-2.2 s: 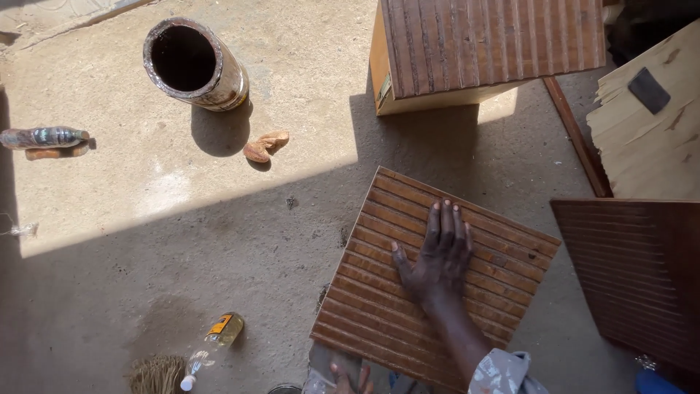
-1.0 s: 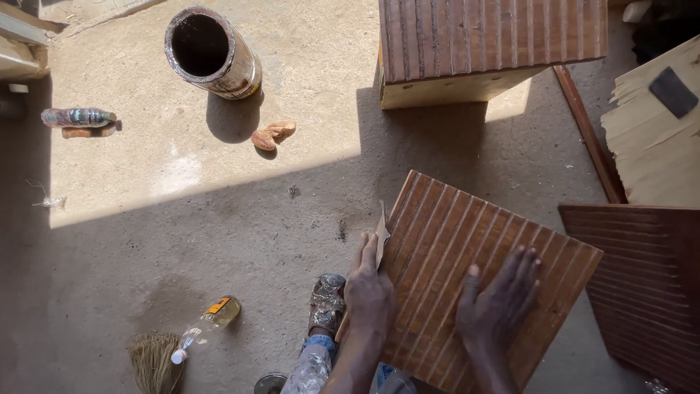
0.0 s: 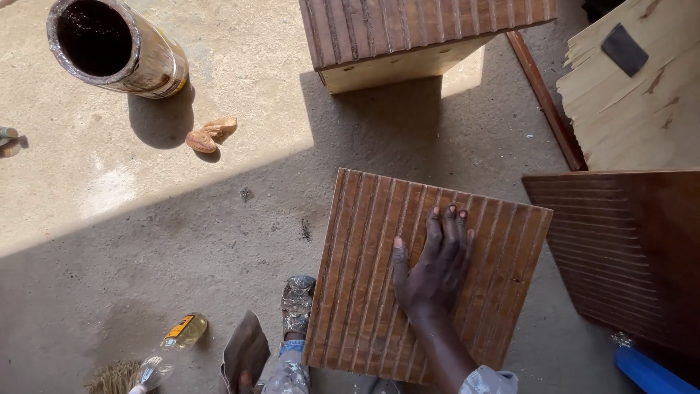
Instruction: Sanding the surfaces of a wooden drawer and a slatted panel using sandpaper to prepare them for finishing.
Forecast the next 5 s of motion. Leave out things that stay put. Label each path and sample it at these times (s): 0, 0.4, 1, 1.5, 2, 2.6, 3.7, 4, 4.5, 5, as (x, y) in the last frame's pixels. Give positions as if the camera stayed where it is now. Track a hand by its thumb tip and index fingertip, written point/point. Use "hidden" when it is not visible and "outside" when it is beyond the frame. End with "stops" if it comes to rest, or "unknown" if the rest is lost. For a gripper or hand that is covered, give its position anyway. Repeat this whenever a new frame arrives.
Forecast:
wooden drawer with grooved square front: (424, 279) (435, 289) (435, 289) (434, 280) (437, 284) (437, 282) (439, 279) (437, 276) (437, 280) (441, 283)
folded gray sandpaper: (246, 350) (401, 326) (427, 267) (444, 209) (439, 203) (443, 190) (413, 151) (403, 190) (394, 176) (386, 161)
left hand: (254, 358)/(246, 333) (380, 347)/(399, 314) (433, 275)/(416, 266) (443, 225)/(433, 210) (446, 205)/(438, 209) (445, 209)/(440, 211) (407, 171)/(406, 170) (395, 208)/(400, 204) (362, 365)/(355, 373) (385, 169)/(380, 174)
right hand: (401, 237)/(437, 208) (450, 304)/(420, 287) (472, 296)/(442, 255) (452, 243)/(470, 215) (441, 245)/(470, 216) (452, 250)/(469, 217) (445, 248)/(463, 219) (444, 248)/(462, 218) (440, 249)/(460, 218) (416, 260)/(437, 218)

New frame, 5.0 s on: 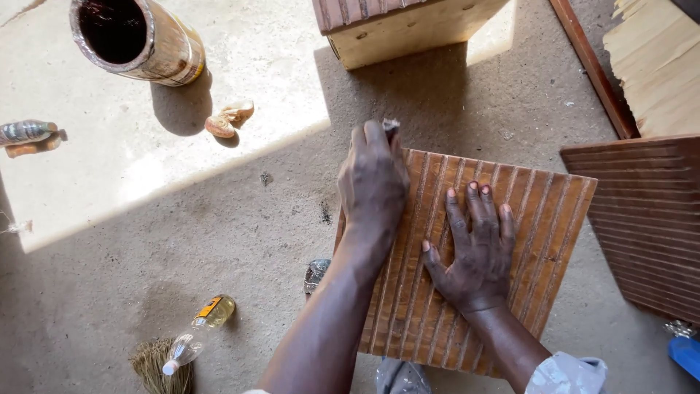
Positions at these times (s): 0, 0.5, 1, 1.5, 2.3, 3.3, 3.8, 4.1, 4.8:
folded gray sandpaper: (390, 131) (389, 112) (358, 186) (367, 150) (322, 324) (448, 226) (472, 175) (471, 179) (473, 149)
left hand: (390, 140)/(385, 147) (394, 135)/(387, 139) (365, 187)/(357, 199) (373, 153)/(365, 161) (329, 322)/(320, 332) (462, 223)/(445, 228) (481, 173)/(469, 180) (480, 176)/(465, 184) (490, 147)/(467, 157)
right hand: (428, 238)/(450, 192) (440, 234)/(451, 193) (440, 234)/(453, 195) (440, 235)/(450, 194) (438, 232)/(451, 194) (458, 288)/(478, 245) (462, 290)/(478, 248) (462, 289)/(480, 249) (481, 289)/(479, 271)

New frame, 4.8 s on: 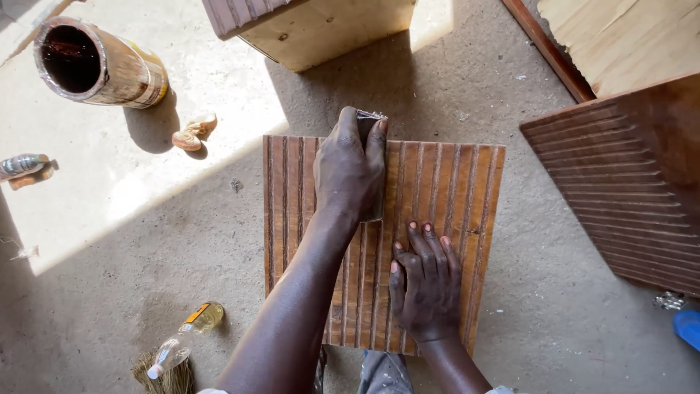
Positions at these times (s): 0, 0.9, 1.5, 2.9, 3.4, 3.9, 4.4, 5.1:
folded gray sandpaper: (369, 128) (387, 122) (397, 162) (398, 127) (415, 194) (425, 165) (432, 171) (434, 200)
left hand: (383, 124)/(365, 136) (390, 128)/(380, 133) (404, 161)/(392, 170) (412, 131)/(400, 135) (420, 190)/(411, 199) (435, 168)/(422, 174) (439, 166)/(425, 173) (443, 191)/(428, 202)
right hand: (396, 266)/(397, 250) (396, 265)/(396, 247) (408, 266)/(408, 248) (406, 267)/(410, 244) (421, 277)/(452, 242) (421, 283)/(450, 250) (434, 283)/(446, 263) (443, 286)/(444, 273)

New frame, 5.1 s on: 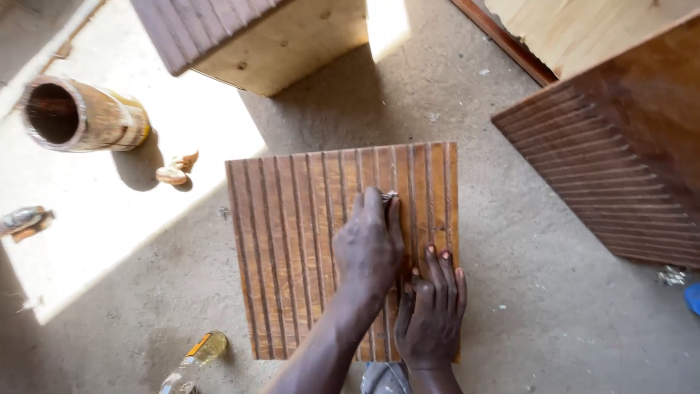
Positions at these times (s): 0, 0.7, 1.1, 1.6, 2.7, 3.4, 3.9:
folded gray sandpaper: (388, 201) (409, 316) (405, 187) (408, 316) (440, 379) (443, 180) outside
left hand: (394, 191)/(384, 204) (413, 317)/(405, 327) (409, 186)/(401, 193) (418, 298)/(409, 314) (447, 378)/(430, 362) (445, 208)/(445, 202) outside/(366, 385)
right hand: (408, 288)/(410, 273) (440, 263)/(453, 254) (448, 231)/(444, 238) (448, 232)/(440, 236) (462, 230)/(449, 241) (477, 228)/(442, 219) (383, 299)/(413, 259)

